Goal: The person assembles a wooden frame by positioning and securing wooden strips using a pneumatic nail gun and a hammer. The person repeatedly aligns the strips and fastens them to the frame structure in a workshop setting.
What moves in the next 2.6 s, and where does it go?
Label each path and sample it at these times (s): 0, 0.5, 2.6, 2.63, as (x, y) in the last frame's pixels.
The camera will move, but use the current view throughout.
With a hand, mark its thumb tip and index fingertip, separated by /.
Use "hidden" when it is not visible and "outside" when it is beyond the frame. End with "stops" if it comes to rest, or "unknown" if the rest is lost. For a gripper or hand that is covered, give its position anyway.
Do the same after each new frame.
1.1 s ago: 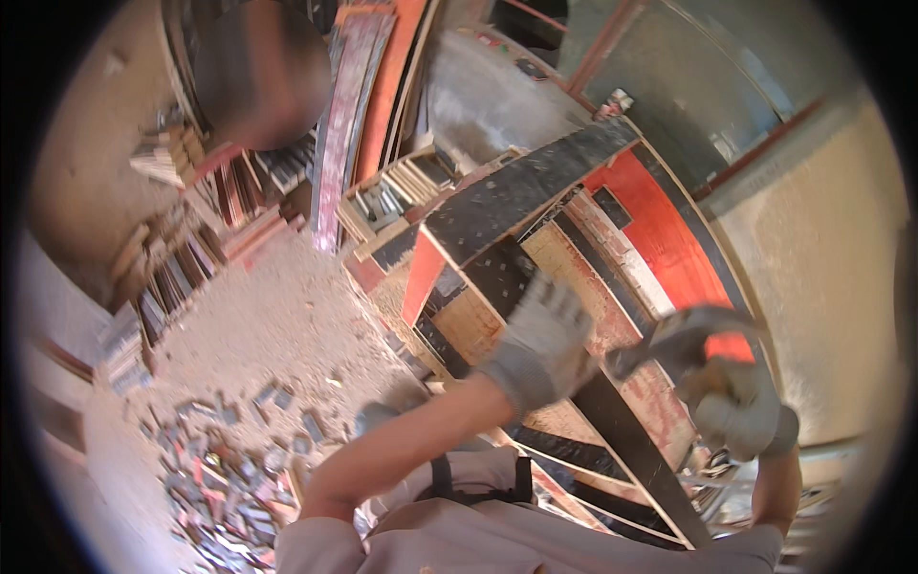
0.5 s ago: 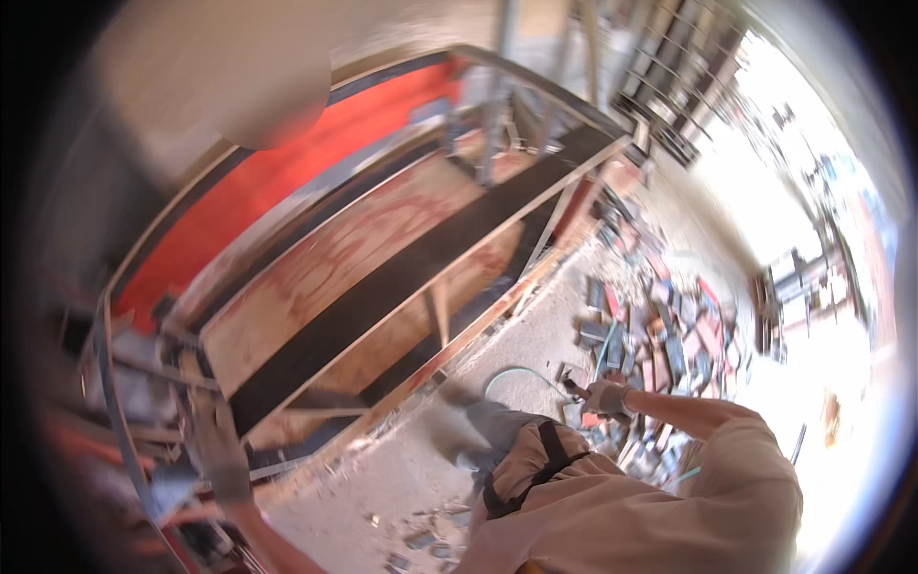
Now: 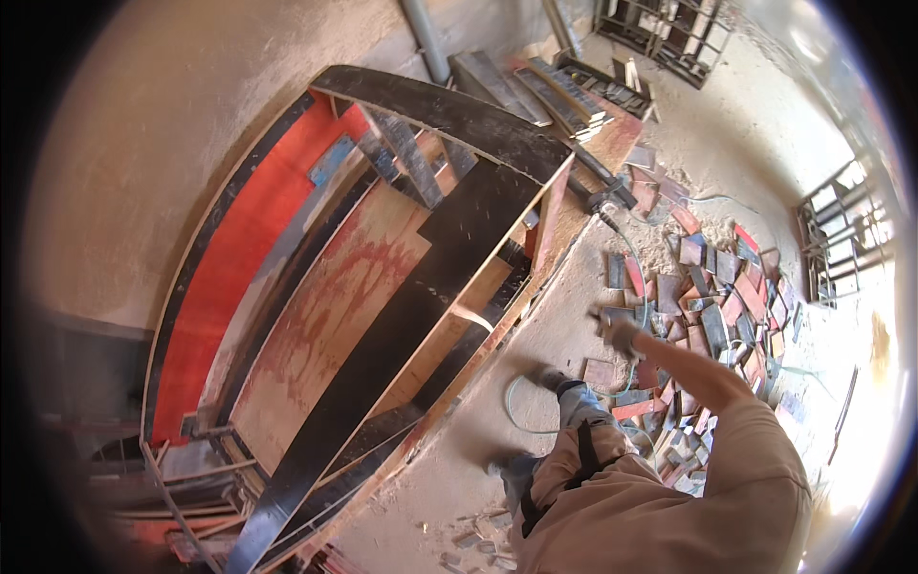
claw hammer: (602, 321) (582, 296) hidden hidden
large black and red wooden frame: (351, 294) (351, 294) (259, 462) (259, 461)
left hand: (449, 516)/(433, 505) (469, 537)/(456, 531) (237, 523)/(236, 517) (237, 522)/(236, 516)
right hand: (608, 345)/(606, 335) (572, 297)/(572, 287) (304, 399)/(325, 383) (303, 400)/(324, 382)

